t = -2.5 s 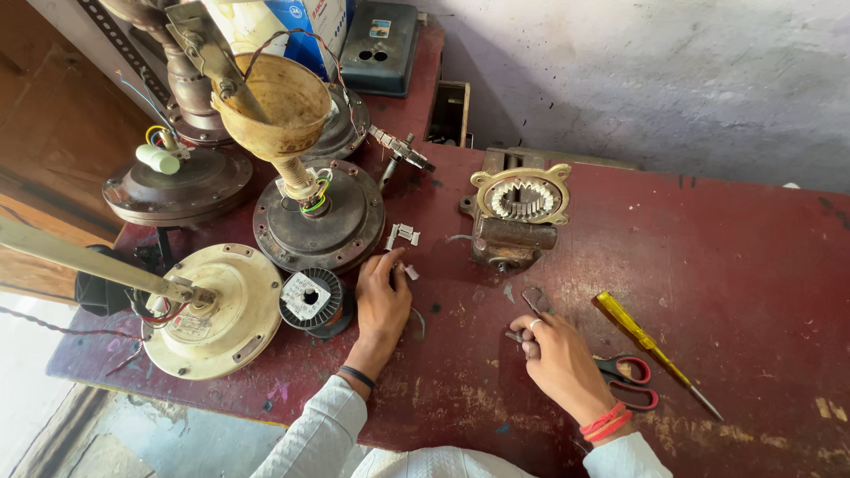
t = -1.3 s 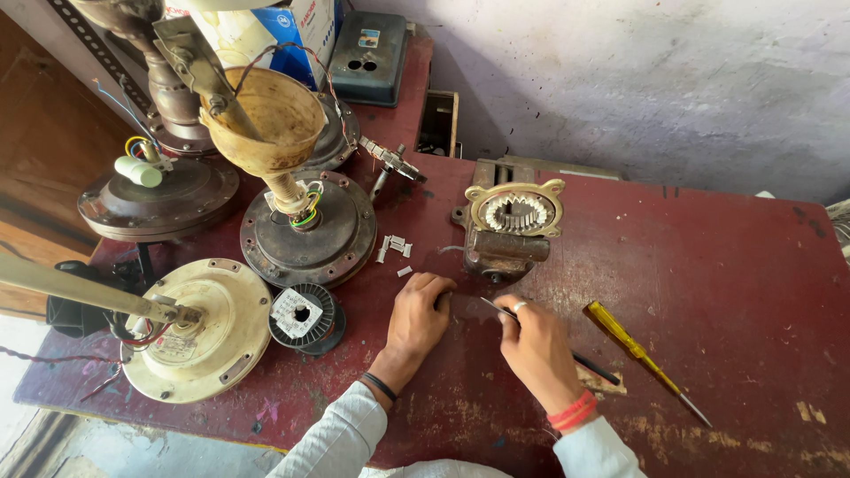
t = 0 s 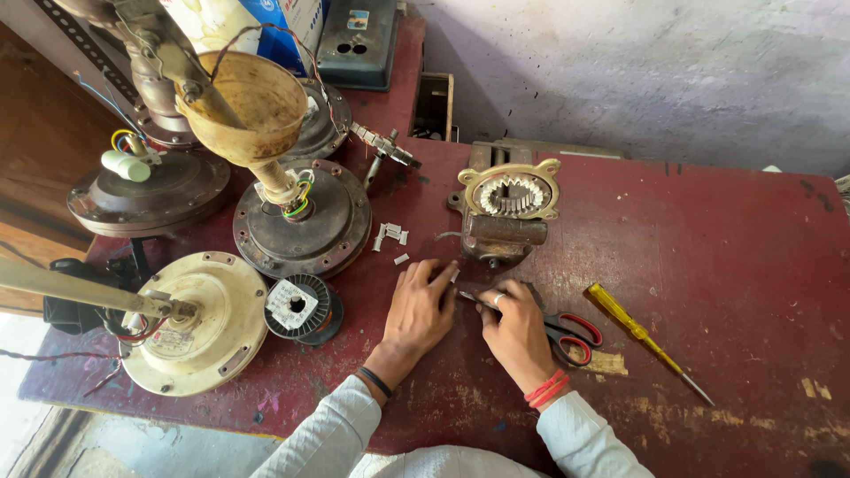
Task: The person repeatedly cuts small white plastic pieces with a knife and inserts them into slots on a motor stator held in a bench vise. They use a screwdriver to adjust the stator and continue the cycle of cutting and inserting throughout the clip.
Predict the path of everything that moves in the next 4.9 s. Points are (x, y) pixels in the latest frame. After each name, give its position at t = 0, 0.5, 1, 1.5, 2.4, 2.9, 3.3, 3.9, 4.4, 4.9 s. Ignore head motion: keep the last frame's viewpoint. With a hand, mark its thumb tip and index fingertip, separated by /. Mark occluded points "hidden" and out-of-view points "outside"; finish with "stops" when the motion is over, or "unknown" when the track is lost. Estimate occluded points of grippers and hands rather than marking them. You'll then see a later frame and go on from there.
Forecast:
scissors with red and black handles: (547, 329) (550, 329) (548, 315) (543, 310) (547, 323) (542, 309) (542, 322) (546, 315) (551, 339) (558, 342)
left hand: (451, 288)/(453, 261) (450, 290)/(452, 280) (451, 286)/(432, 259) (455, 279)/(432, 271) (459, 280)/(434, 256) (457, 268)/(441, 251) (448, 266)/(440, 252) (453, 270)/(438, 255) (449, 279)/(450, 275) (443, 294)/(453, 283)
right hand: (483, 307)/(480, 295) (482, 306)/(482, 295) (480, 299)/(474, 287) (487, 302)/(471, 287) (482, 304)/(472, 297) (482, 306)/(468, 284) (484, 314)/(468, 294) (483, 307)/(471, 292) (491, 312)/(486, 300) (498, 297)/(498, 292)

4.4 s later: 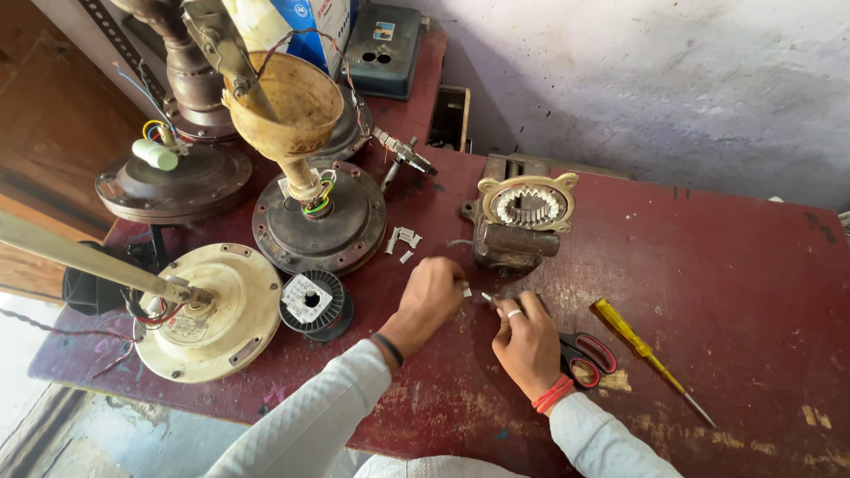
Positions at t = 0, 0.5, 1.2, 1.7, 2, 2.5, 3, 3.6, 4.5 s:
scissors with red and black handles: (563, 347) (570, 350) (568, 342) (553, 319) (545, 300) (545, 297) (557, 315) (541, 294) (545, 303)
left hand: (464, 282)/(465, 279) (458, 297)/(468, 287) (454, 287)/(475, 271) (457, 289)/(451, 275) (454, 290)/(445, 274) (466, 286)/(452, 263) (456, 275)/(454, 259) (450, 286)/(444, 266) (464, 291)/(450, 257)
right hand: (505, 317)/(500, 305) (512, 303)/(512, 297) (497, 313)/(498, 304) (481, 310)/(476, 303) (482, 305)/(472, 298) (485, 303)/(477, 299) (494, 320)/(483, 316) (483, 302)/(463, 292) (489, 308)/(467, 294)

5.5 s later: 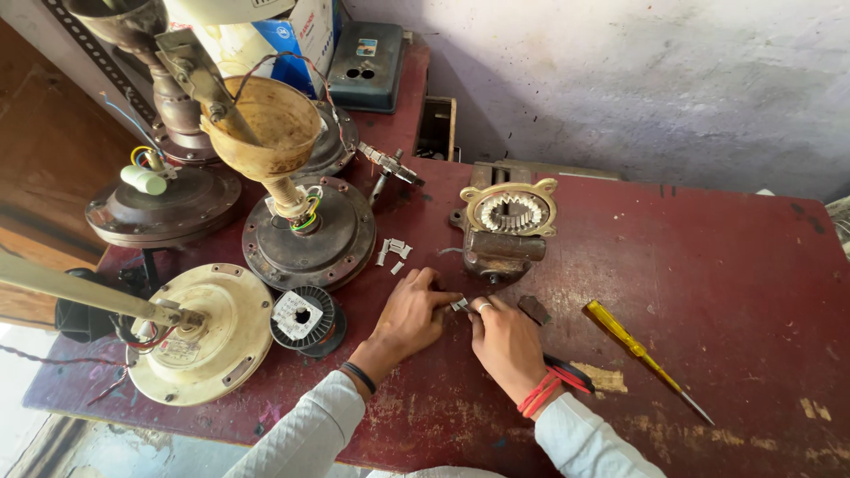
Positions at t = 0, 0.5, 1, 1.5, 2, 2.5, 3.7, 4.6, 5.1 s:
scissors with red and black handles: (546, 361) (542, 355) (547, 332) (542, 337) (541, 333) (569, 349) (555, 329) (557, 331) (557, 338)
left hand: (441, 309)/(459, 294) (453, 310)/(470, 298) (448, 310)/(461, 294) (449, 308)/(460, 294) (445, 307)/(456, 295) (440, 311)/(450, 293) (460, 303)/(442, 288) (466, 301)/(443, 282) (454, 297)/(444, 285)
right hand: (474, 316)/(476, 311) (477, 318)/(482, 314) (479, 309)/(483, 308) (480, 322)/(480, 318) (476, 313)/(480, 311) (504, 326)/(495, 315) (495, 323)/(478, 312) (486, 318)/(480, 313) (497, 334)/(481, 314)

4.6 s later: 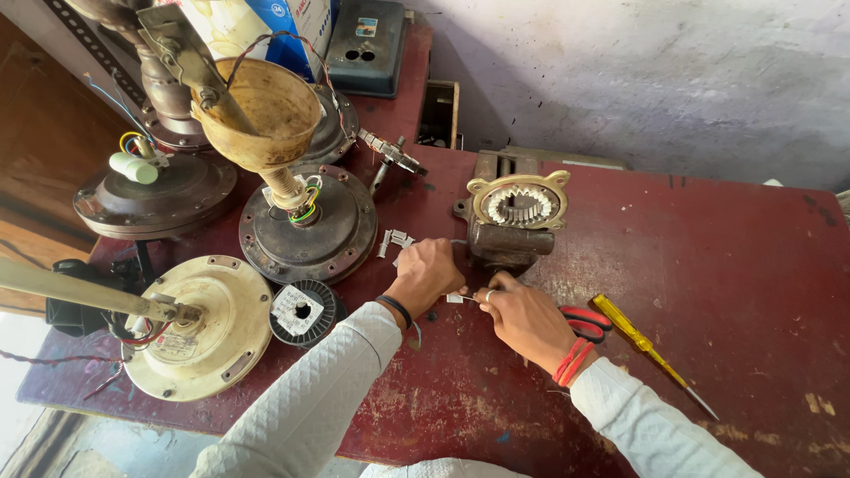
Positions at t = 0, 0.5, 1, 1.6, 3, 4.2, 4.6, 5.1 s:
scissors with red and black handles: (559, 317) (558, 323) (561, 334) (556, 323) (577, 346) (556, 312) (551, 309) (550, 308)
left hand: (466, 288)/(442, 269) (454, 284)/(444, 272) (463, 291)/(439, 269) (452, 280)/(444, 271) (446, 292)/(473, 278) (453, 287)/(449, 271) (447, 297)/(442, 279) (451, 288)/(444, 277)
right hand: (488, 305)/(481, 300) (498, 321)/(482, 301) (490, 317)/(484, 308) (494, 320)/(481, 302) (506, 321)/(500, 312) (500, 324)/(480, 312) (487, 317)/(479, 312) (492, 314)/(479, 312)

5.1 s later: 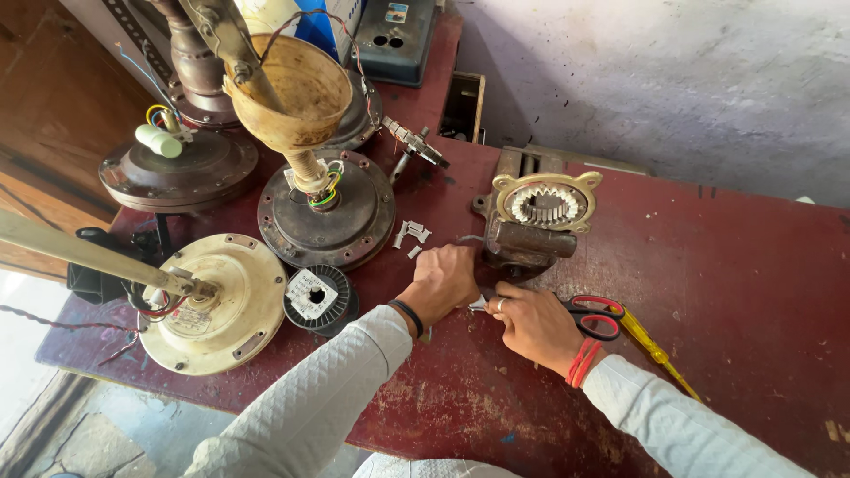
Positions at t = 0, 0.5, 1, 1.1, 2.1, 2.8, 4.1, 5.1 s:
scissors with red and black handles: (568, 312) (630, 355) stops
small white plastic insulation piece: (478, 304) (468, 293) (474, 301) (473, 299) (512, 285) (521, 264) (537, 249) (525, 250)
left hand: (467, 286)/(460, 274) (458, 291)/(455, 280) (465, 295)/(468, 298) (465, 292)/(466, 299) (507, 292)/(514, 274) (511, 267)/(522, 256) (528, 245)/(531, 243) (519, 251)/(528, 245)
right hand: (507, 315)/(494, 311) (557, 326)/(555, 316) (483, 311)/(480, 296) (483, 311)/(484, 298) (514, 298)/(515, 277) (528, 283)/(534, 255) (542, 254)/(540, 247) (529, 260)/(529, 254)

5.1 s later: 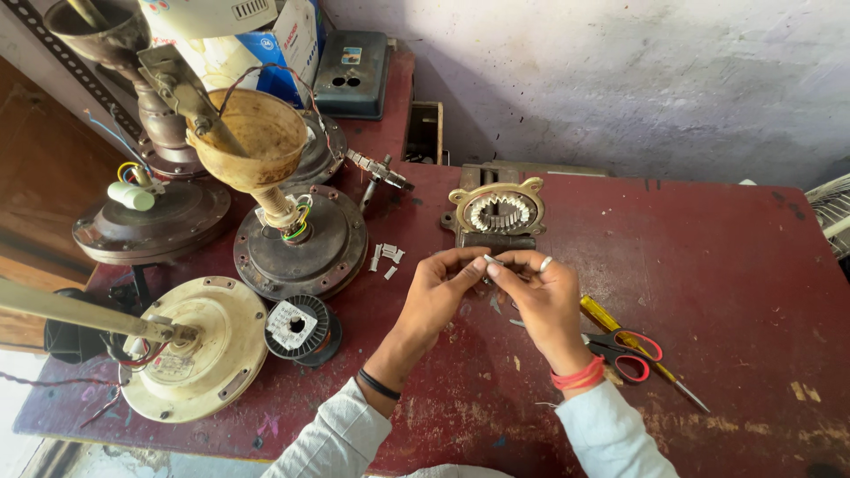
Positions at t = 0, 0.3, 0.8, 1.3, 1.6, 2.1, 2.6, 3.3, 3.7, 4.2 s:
small white plastic insulation piece: (487, 260) (483, 259) (483, 250) (474, 309) (465, 316) (463, 312) (465, 312) (501, 233) (494, 225) (491, 228)
left hand: (481, 262)/(490, 255) (478, 263)/(485, 258) (457, 261)/(465, 257) (438, 297)/(441, 287) (458, 316)/(465, 301) (459, 315)/(461, 291) (453, 307)/(462, 287) (443, 279)/(438, 268) (447, 282)/(443, 269) (448, 284)/(438, 261)
right hand: (493, 270)/(493, 264) (488, 268)/(489, 257) (502, 274)/(501, 266) (477, 335)/(481, 302) (477, 316)/(485, 299) (474, 321)/(473, 307) (467, 319)/(467, 303) (495, 239)/(499, 227) (495, 233)/(499, 228) (489, 232)/(512, 223)

